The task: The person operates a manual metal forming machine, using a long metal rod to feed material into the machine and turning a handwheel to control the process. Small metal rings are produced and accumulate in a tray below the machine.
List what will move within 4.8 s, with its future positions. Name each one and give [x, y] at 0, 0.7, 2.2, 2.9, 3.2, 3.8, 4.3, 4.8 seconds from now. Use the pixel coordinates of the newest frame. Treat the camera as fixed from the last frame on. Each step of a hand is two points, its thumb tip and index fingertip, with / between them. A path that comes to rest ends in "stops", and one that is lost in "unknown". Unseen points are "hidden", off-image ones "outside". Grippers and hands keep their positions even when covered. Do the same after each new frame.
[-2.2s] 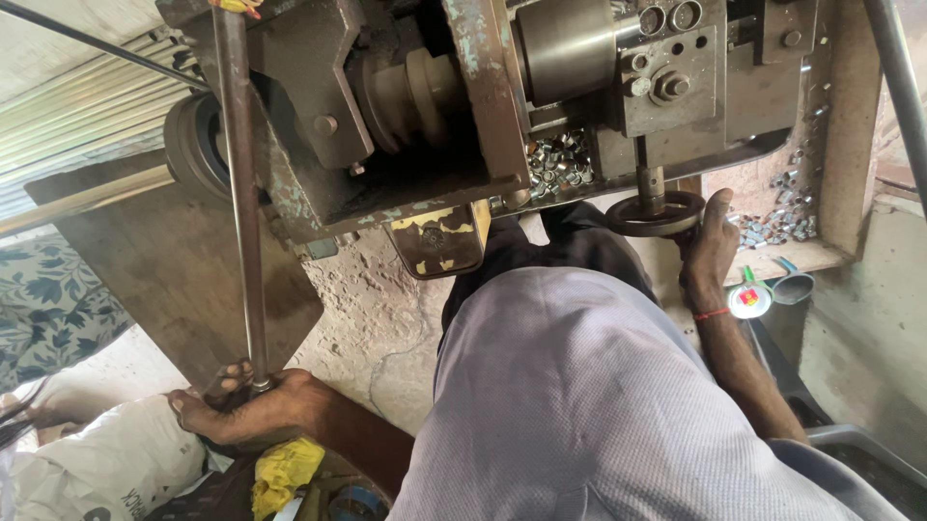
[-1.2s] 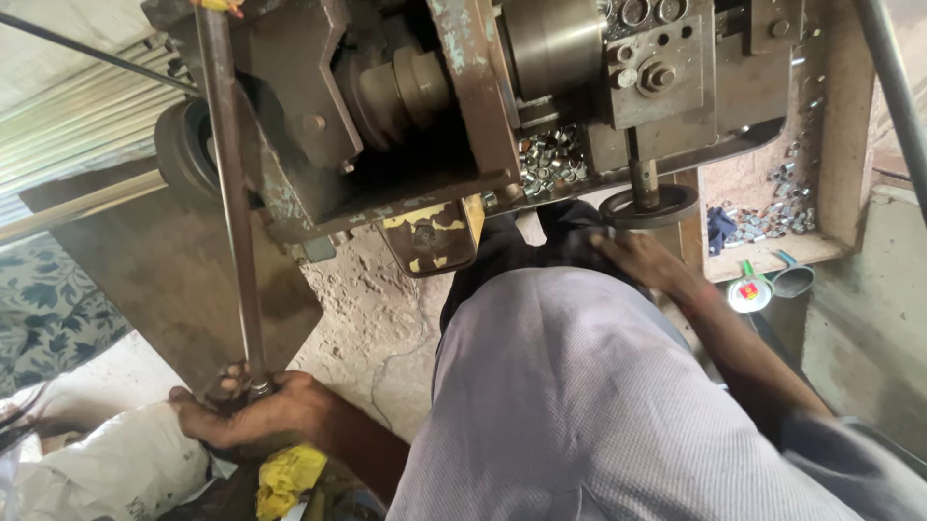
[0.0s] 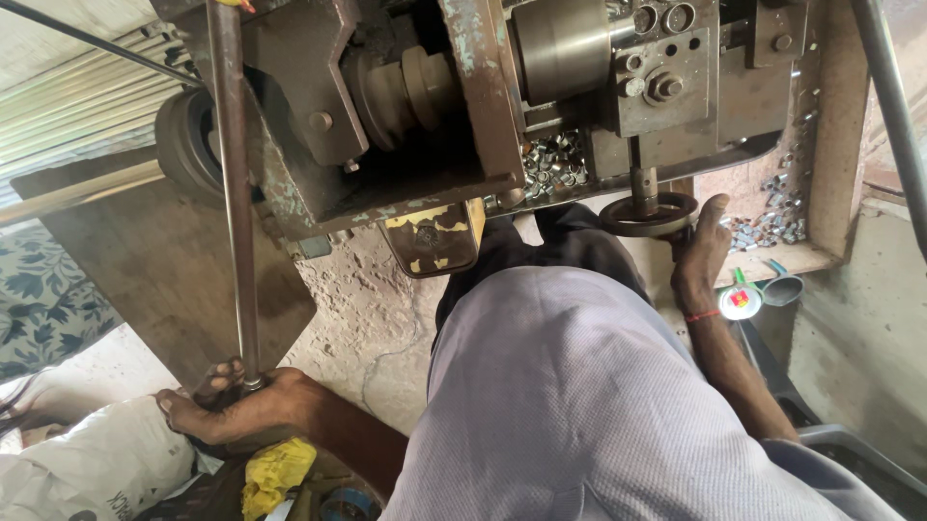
right hand: [728, 199]/[673, 226] [620, 219]/[621, 217] [718, 200]/[666, 206] [594, 225]/[594, 223] [657, 241]/[645, 251] [628, 248]/[629, 228] [684, 212]/[652, 242] [729, 200]/[677, 242]

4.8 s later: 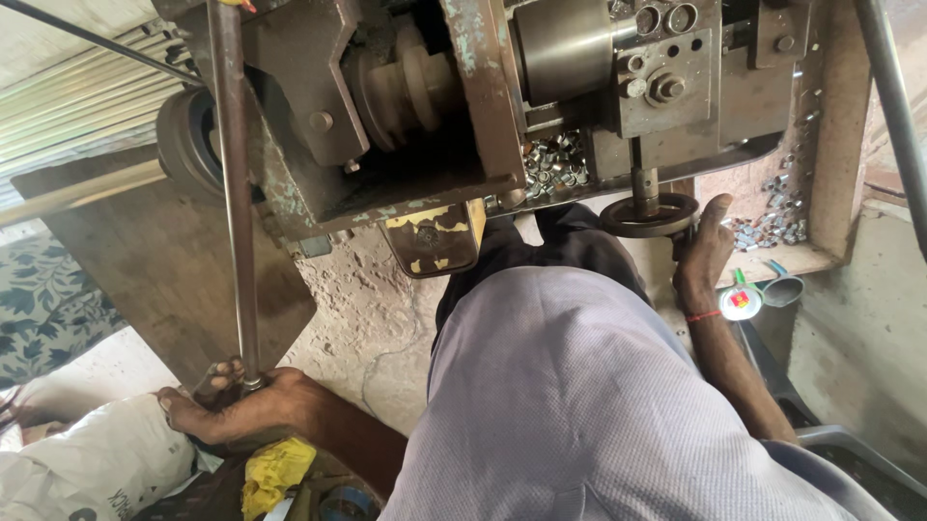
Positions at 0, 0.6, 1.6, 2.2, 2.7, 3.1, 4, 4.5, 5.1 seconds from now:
right hand: [731, 200]/[677, 242] [679, 233]/[662, 246] [616, 241]/[615, 240] [729, 199]/[677, 235] [653, 218]/[648, 221] [624, 220]/[626, 213] [702, 204]/[663, 207] [718, 199]/[674, 231] [634, 262]/[619, 256]

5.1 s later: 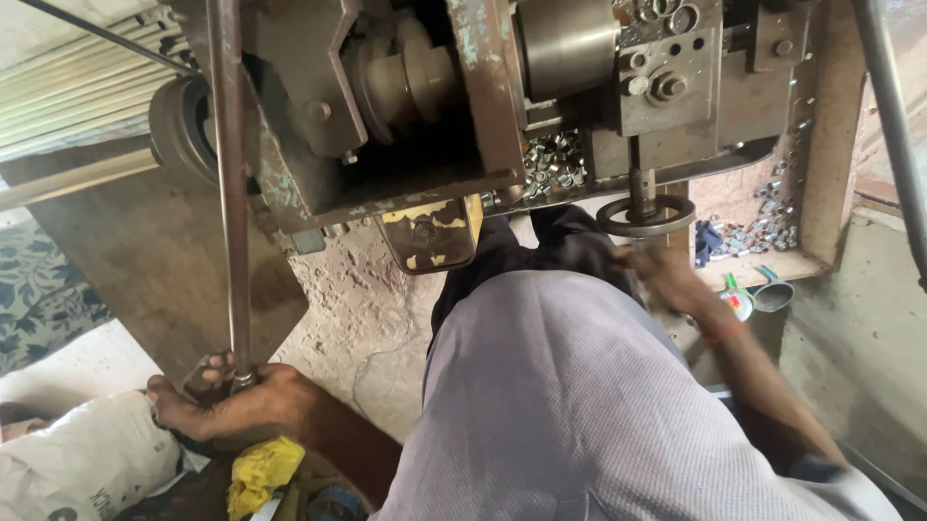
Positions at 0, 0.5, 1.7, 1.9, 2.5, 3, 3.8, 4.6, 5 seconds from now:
left hand: [152, 396]/[161, 374] [146, 396]/[144, 371] [158, 393]/[150, 372] [155, 395]/[148, 367] [166, 403]/[166, 374] [159, 397]/[142, 384] [160, 395]/[161, 370] [174, 409]/[159, 379] [157, 399]/[157, 373]
right hand: [633, 261]/[617, 256] [626, 236]/[620, 216] [640, 221]/[636, 224] [617, 216]/[621, 218] [640, 219]/[633, 211] [620, 220]/[625, 215] [730, 199]/[683, 239] [615, 231]/[608, 225] [633, 248]/[629, 226]

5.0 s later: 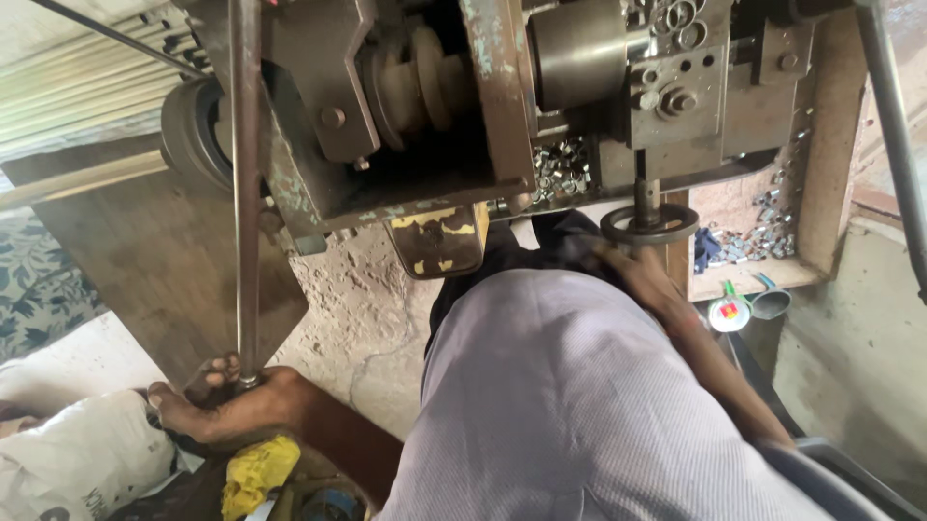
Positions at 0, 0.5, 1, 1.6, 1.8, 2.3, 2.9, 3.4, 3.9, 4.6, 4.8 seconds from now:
left hand: [156, 401]/[155, 375] [154, 395]/[159, 374] [157, 398]/[154, 375] [189, 388]/[151, 383] [161, 400]/[162, 373] stops
right hand: [630, 253]/[627, 231] [664, 223]/[636, 242] [727, 206]/[674, 240] [672, 231]/[656, 240] [616, 266]/[600, 257] [633, 256]/[632, 227] [716, 212]/[666, 216] [675, 225]/[654, 238] [648, 247]/[629, 262] [661, 238]/[656, 237] [605, 243]/[611, 233]

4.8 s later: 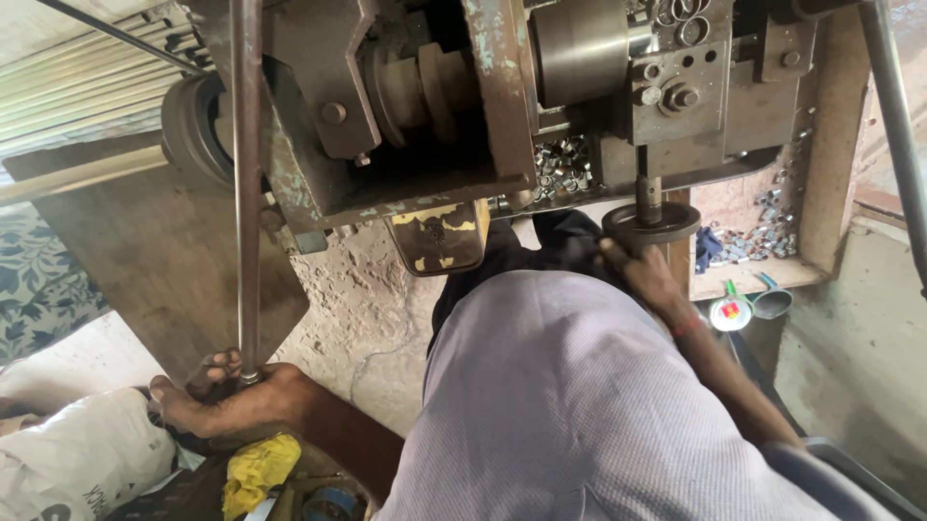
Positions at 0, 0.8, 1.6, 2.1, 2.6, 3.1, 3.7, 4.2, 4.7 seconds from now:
left hand: [160, 395]/[157, 374] [160, 397]/[161, 373] [191, 419]/[172, 387] [159, 408]/[158, 384] [157, 401]/[164, 378] [171, 400]/[161, 377] [199, 414]/[175, 387] [174, 410]/[160, 378] [161, 397]/[163, 377]
right hand: [608, 243]/[614, 232] [687, 220]/[666, 223] [645, 230]/[632, 218] [638, 231]/[643, 223] [731, 204]/[672, 223] [620, 233]/[621, 229] [635, 228]/[627, 221] [672, 236]/[661, 226] [722, 208]/[668, 212]

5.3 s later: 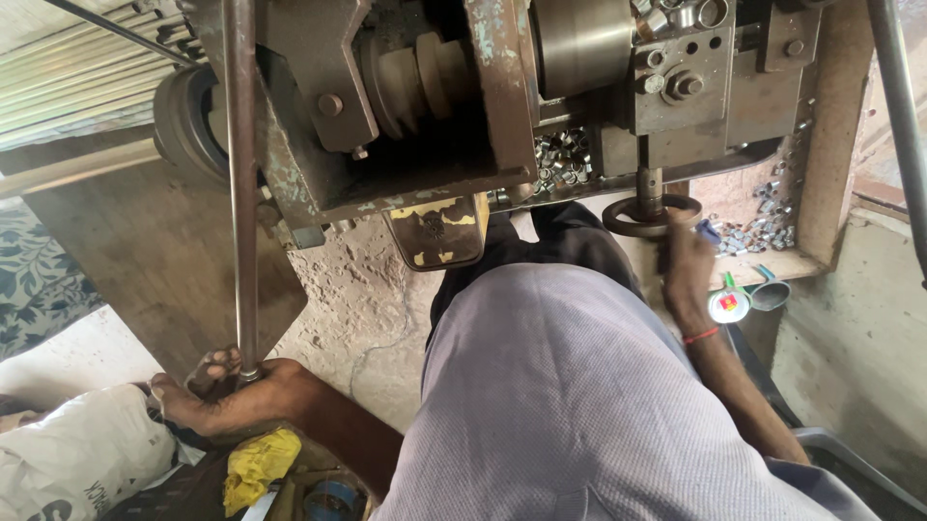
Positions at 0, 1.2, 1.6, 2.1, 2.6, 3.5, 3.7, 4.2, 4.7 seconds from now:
left hand: [160, 398]/[166, 370] [154, 395]/[153, 374] [154, 396]/[160, 375] [153, 397]/[163, 377] [160, 404]/[158, 375] [147, 398]/[148, 379] [147, 393]/[155, 377] stops
right hand: [673, 218]/[657, 233] [676, 223]/[669, 209] [711, 210]/[667, 208] [730, 202]/[678, 240] [681, 229]/[670, 229] [647, 219]/[650, 216] [641, 228]/[628, 241] [731, 200]/[684, 239] [656, 214]/[647, 225]

